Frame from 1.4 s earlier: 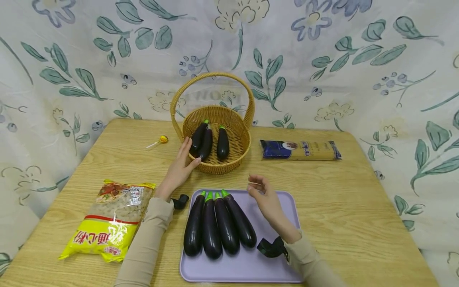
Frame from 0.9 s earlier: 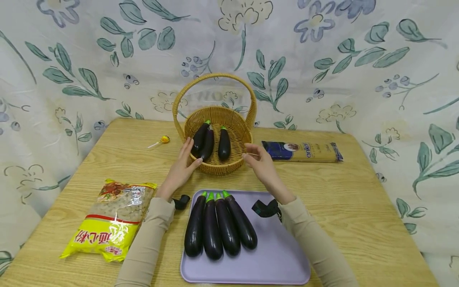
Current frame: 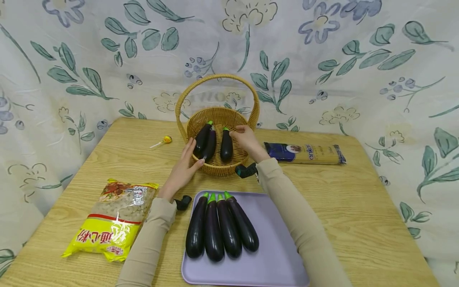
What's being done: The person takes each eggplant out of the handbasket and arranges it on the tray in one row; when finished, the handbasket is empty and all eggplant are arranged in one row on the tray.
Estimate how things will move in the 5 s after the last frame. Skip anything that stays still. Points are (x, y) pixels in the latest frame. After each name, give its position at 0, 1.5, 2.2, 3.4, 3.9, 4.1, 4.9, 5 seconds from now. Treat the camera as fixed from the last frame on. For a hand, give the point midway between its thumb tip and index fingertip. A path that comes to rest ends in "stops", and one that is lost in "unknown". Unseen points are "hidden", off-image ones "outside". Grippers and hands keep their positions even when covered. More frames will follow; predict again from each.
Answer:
dark eggplant with green stem: (227, 146) (225, 147) (224, 147) (237, 142) (255, 165) (257, 177) (261, 215) (260, 217)
right hand: (228, 129) (222, 133) (220, 137) (234, 131) (251, 153) (253, 165) (254, 201) (254, 203)

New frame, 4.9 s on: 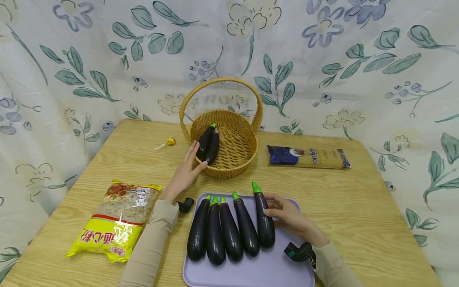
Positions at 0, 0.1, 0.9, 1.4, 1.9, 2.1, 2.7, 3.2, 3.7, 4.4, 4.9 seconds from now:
dark eggplant with green stem: (263, 218) (263, 219) (261, 226) stops
right hand: (257, 204) (256, 205) (251, 210) (252, 182) (238, 143) (234, 133) (223, 130) (219, 134) (215, 135) (207, 138) (208, 135)

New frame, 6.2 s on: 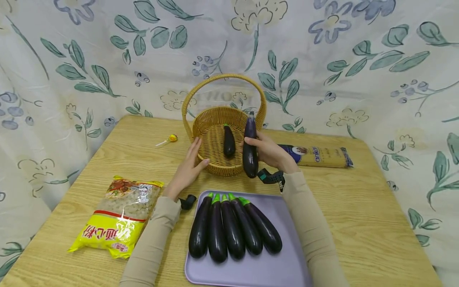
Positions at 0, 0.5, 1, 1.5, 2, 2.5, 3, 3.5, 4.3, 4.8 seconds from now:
long eggplant with grey stem: (250, 147) (266, 162) (278, 180) (283, 196) (286, 199) (283, 214) (285, 225) (283, 231) stops
right hand: (240, 135) (256, 150) (268, 164) (274, 179) (280, 171) (273, 176) (270, 188) (265, 191) (256, 143) (242, 129)

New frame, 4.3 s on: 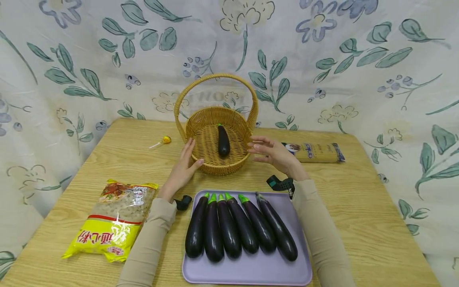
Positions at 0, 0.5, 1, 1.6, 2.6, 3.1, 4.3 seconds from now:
dark eggplant with green stem: (223, 141) (223, 141) (223, 141) (216, 142) (199, 140) (201, 139) (241, 133)
right hand: (248, 142) (235, 129) (222, 128) (212, 128) (194, 134) (193, 133) (237, 127)

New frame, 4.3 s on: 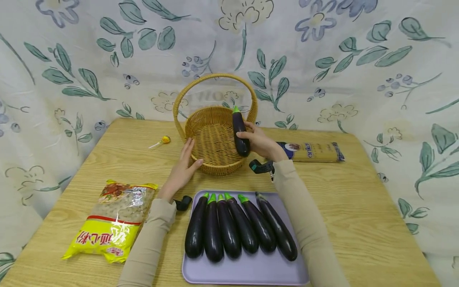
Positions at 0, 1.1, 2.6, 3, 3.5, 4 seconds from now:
dark eggplant with green stem: (240, 133) (279, 172) (294, 215) (291, 222) stops
right hand: (236, 127) (273, 167) (288, 209) (285, 211) (291, 189) (282, 176)

